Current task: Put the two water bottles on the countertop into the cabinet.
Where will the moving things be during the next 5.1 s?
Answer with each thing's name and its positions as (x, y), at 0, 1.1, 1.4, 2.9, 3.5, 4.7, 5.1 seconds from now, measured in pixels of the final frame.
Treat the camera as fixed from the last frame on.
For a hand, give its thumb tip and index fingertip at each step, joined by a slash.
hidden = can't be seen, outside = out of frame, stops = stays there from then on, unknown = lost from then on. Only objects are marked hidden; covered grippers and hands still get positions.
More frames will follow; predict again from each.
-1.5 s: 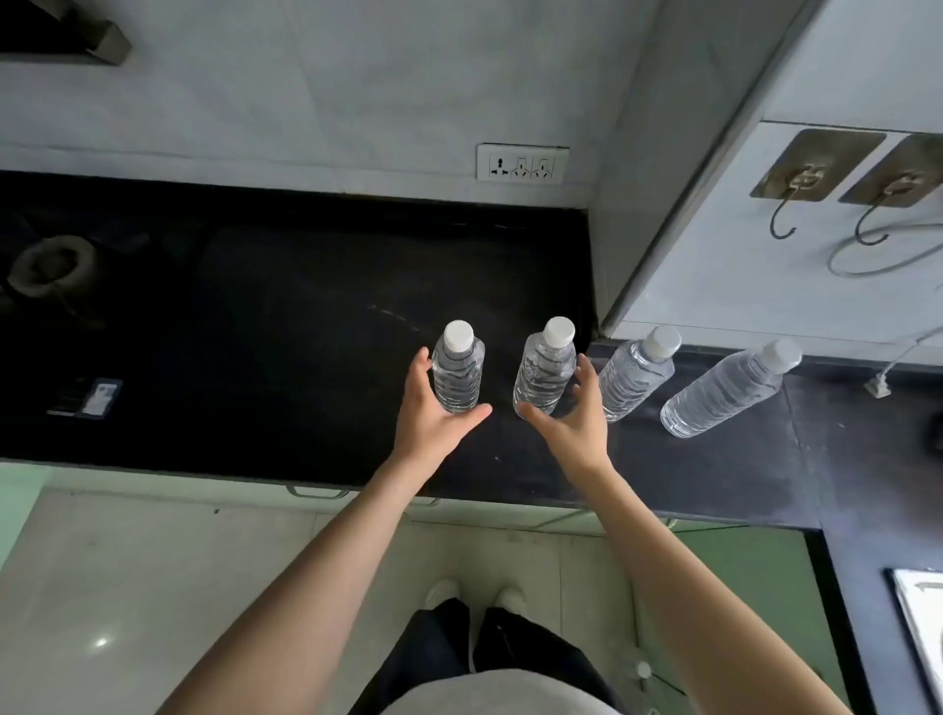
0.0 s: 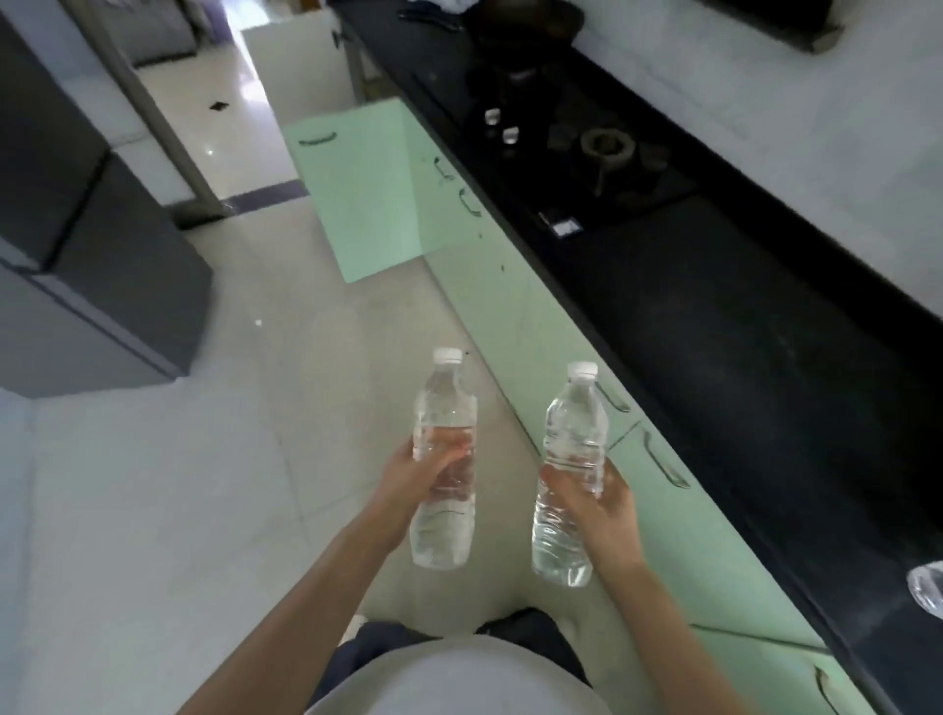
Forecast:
clear water bottle with white cap: (443, 464) outside outside outside outside (367, 143) (382, 166)
clear water bottle with white cap: (570, 478) (81, 269) (84, 194) (234, 16) (292, 19) (376, 151) (387, 175)
left hand: (470, 447)/(466, 452) outside outside outside/(209, 9) (292, 15)/(295, 24) (369, 145)/(380, 148) (388, 171)/(392, 173)
right hand: (543, 474)/(556, 466) (56, 277)/(80, 275) (63, 197)/(84, 197) (232, 16)/(239, 22) (292, 26)/(298, 35) (373, 152)/(377, 148) (386, 173)/(392, 173)

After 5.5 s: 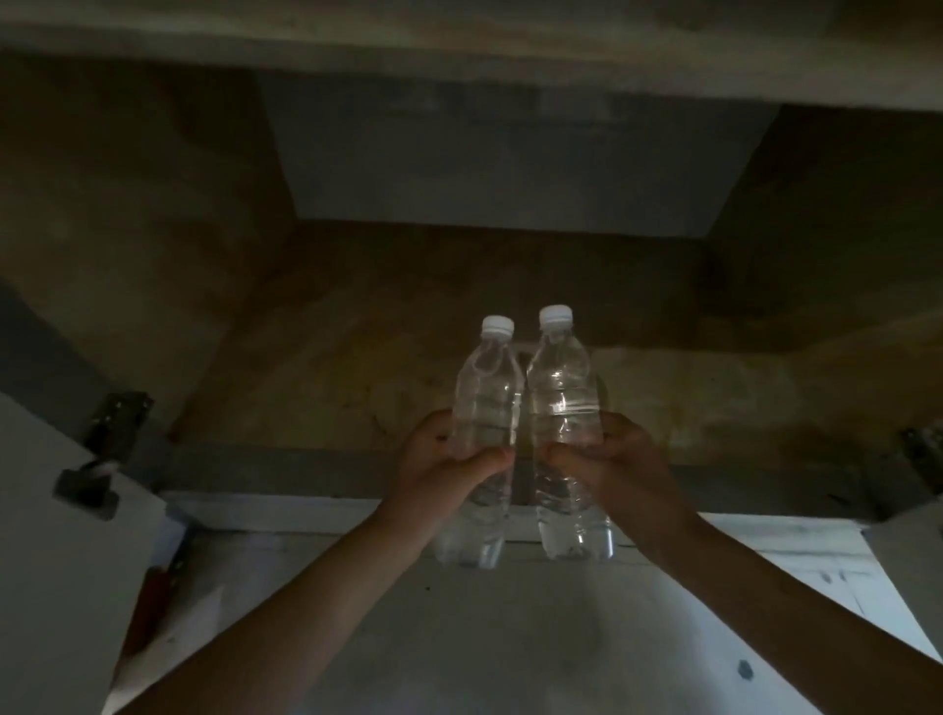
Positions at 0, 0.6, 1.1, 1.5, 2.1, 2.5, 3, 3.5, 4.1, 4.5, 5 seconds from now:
clear water bottle with white cap: (482, 442) (482, 435) (494, 436) (492, 431) (482, 377) (479, 370) (480, 377) (526, 326) (526, 326) hidden hidden
clear water bottle with white cap: (567, 435) (560, 436) (570, 440) (564, 433) (536, 384) (534, 375) (535, 380) (587, 351) (587, 351) hidden hidden
left hand: (507, 460)/(492, 436) (521, 463)/(501, 435) (525, 498)/(507, 444) (505, 510)/(478, 435) (470, 444)/(455, 398) (474, 436)/(457, 391) (474, 441)/(457, 399) (490, 624)/(451, 545) unknown
right hand: (541, 452)/(542, 435) (551, 475)/(565, 474) (564, 507)/(579, 471) (557, 515)/(586, 444) (540, 455)/(554, 398) (541, 441)/(552, 386) (540, 449)/(554, 392) (643, 546)/(657, 482) unknown

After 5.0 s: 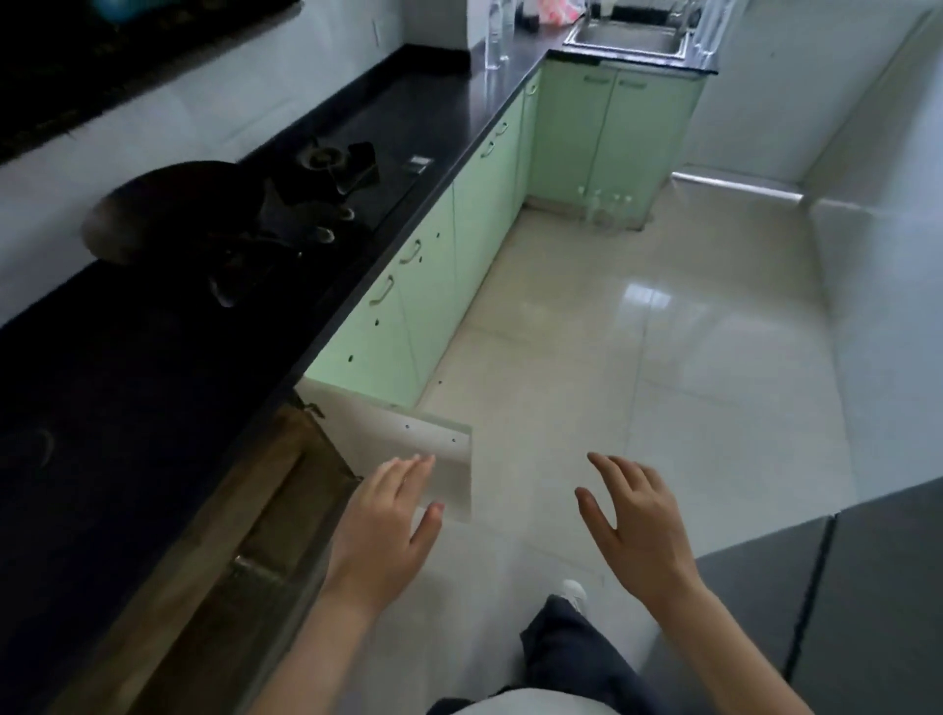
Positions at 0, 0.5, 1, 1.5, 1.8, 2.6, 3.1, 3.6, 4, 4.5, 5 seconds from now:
clear water bottle with white cap: (494, 35) (494, 35) (494, 35) (494, 35) (494, 35) (494, 35) (494, 35) (494, 35) (489, 34) (503, 9) (530, 16)
clear water bottle with white cap: (507, 21) (507, 21) (507, 21) (507, 21) (507, 21) (507, 21) (507, 21) (507, 21) (501, 25) outside (517, 8)
left hand: (436, 499)/(428, 465) (621, 315)/(607, 307) (581, 192)/(574, 194) (571, 125)/(562, 132) (575, 59)/(565, 69) (515, 17)/(506, 28) (505, 25)/(492, 40) (505, 45)/(480, 45) (500, 41)/(482, 41) (511, 17)/(501, 18) (532, 26)/(532, 25)
right hand: (583, 489)/(593, 461) (698, 327)/(698, 325) (650, 191)/(655, 197) (622, 122)/(625, 131) (618, 56)/(618, 65) (553, 22)/(553, 24) (529, 19)/(525, 20) (515, 30)/(504, 23) (506, 36)/(501, 31) (514, 9)/(506, 2) (527, 18)/(518, 14)

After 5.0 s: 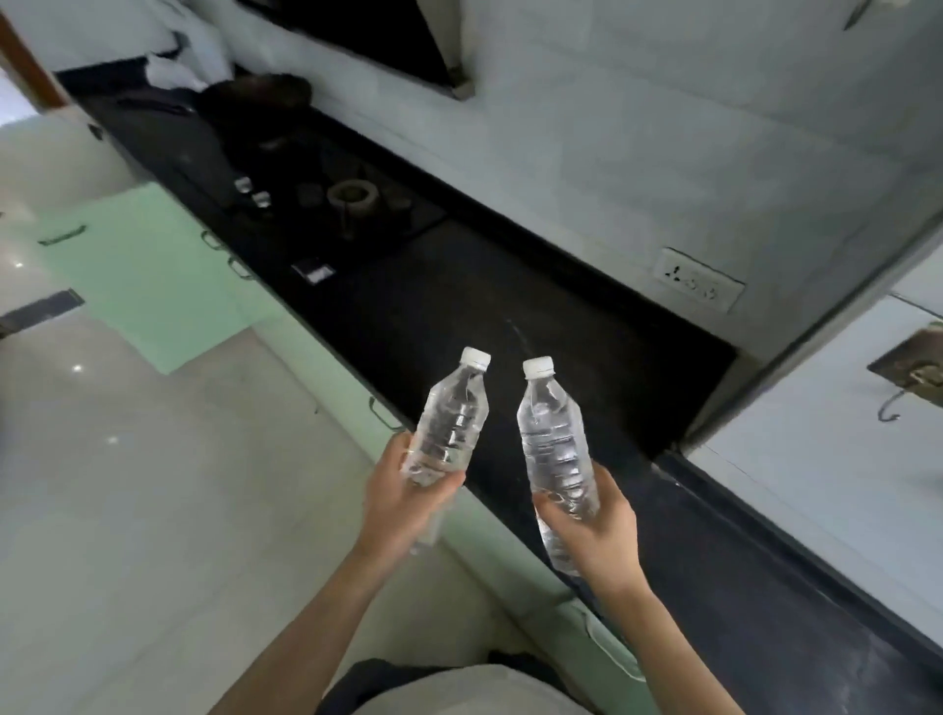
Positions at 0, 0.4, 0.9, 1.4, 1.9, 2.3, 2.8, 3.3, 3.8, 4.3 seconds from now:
clear water bottle with white cap: (443, 445) (69, 579) outside outside outside outside outside outside (0, 143) (141, 236)
clear water bottle with white cap: (558, 463) (236, 503) outside outside outside outside outside outside (26, 156) (159, 249)
left hand: (460, 475)/(438, 459) (109, 595)/(65, 606) outside outside outside outside outside outside outside (139, 242)/(139, 239)
right hand: (541, 501)/(557, 474) (225, 545)/(240, 531) outside outside outside outside outside outside (13, 160)/(19, 165) (149, 254)/(155, 253)

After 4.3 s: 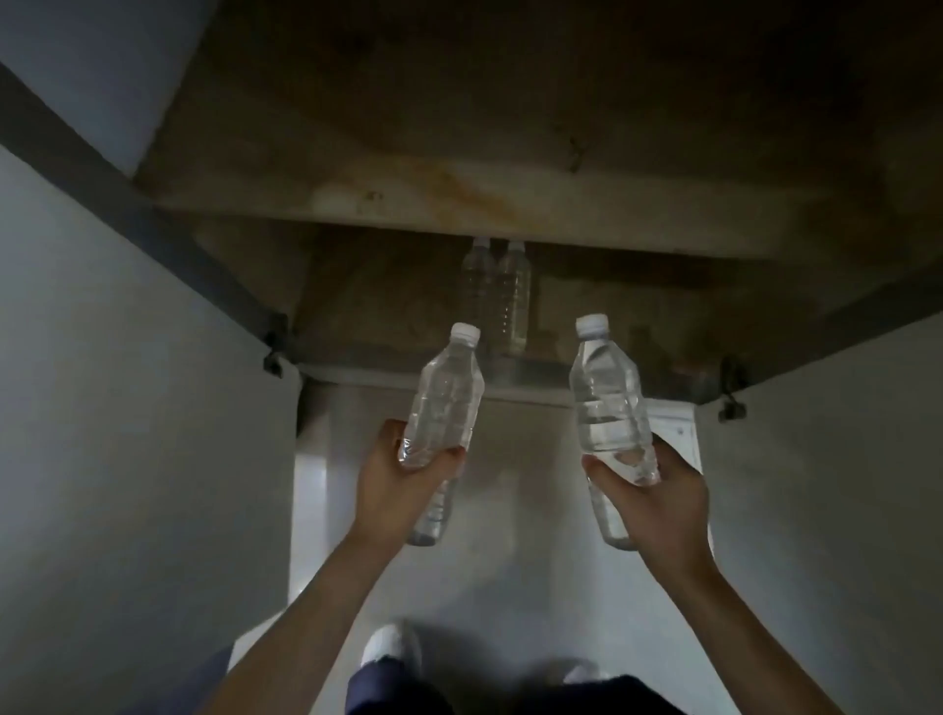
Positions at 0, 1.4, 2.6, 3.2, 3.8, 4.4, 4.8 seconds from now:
clear water bottle with white cap: (441, 431) (434, 327) hidden hidden hidden hidden hidden
clear water bottle with white cap: (613, 429) (542, 340) outside hidden hidden hidden hidden
left hand: (461, 454)/(428, 442) (446, 353)/(435, 329) unknown
right hand: (586, 467)/(606, 448) (529, 365)/(543, 341) unknown

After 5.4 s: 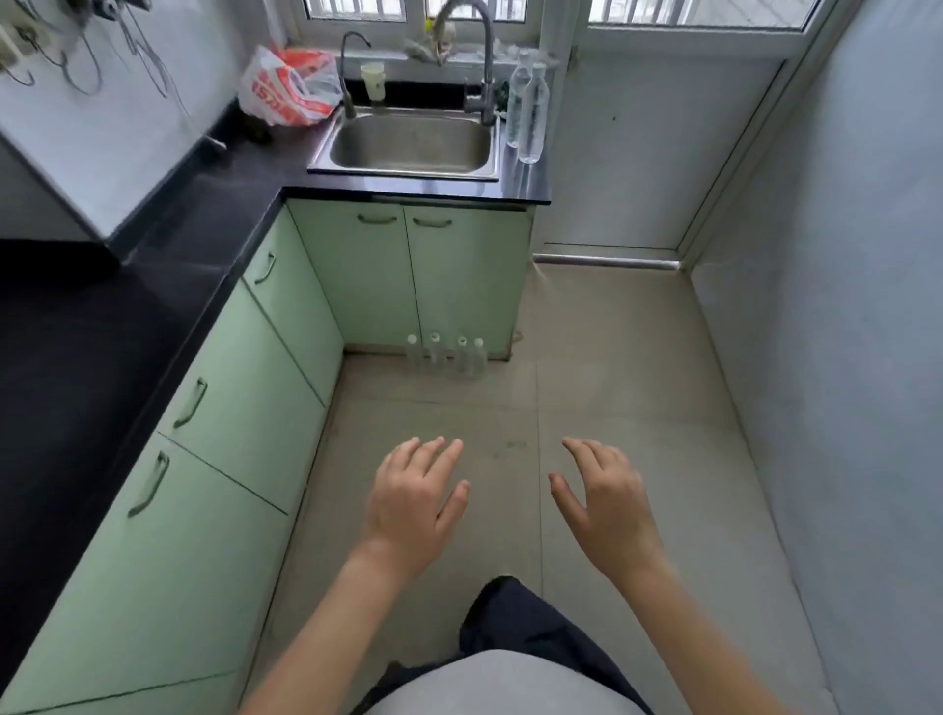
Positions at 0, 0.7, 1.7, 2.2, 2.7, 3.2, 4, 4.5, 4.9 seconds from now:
clear water bottle with white cap: (532, 116) (532, 116) (532, 116) (532, 116) (532, 116) (530, 116) (631, 72) (777, 159) (812, 243)
clear water bottle with white cap: (519, 102) (519, 102) (519, 102) (519, 102) (519, 102) (518, 103) (583, 51) (702, 154) (728, 224)
left hand: (461, 481)/(453, 451) (534, 197)/(525, 197) (561, 93)/(538, 108) (543, 98)/(520, 120) (549, 126)/(521, 134) (540, 118)/(522, 122) (623, 69)/(624, 80) (761, 155)/(777, 170) (791, 241)/(813, 250)
right hand: (558, 471)/(567, 448) (598, 203)/(605, 207) (611, 81)/(606, 76) (561, 88)/(550, 85) (541, 103)/(509, 90) (534, 107)/(512, 106) (594, 56)/(583, 53) (712, 155)/(700, 156) (740, 225)/(726, 226)

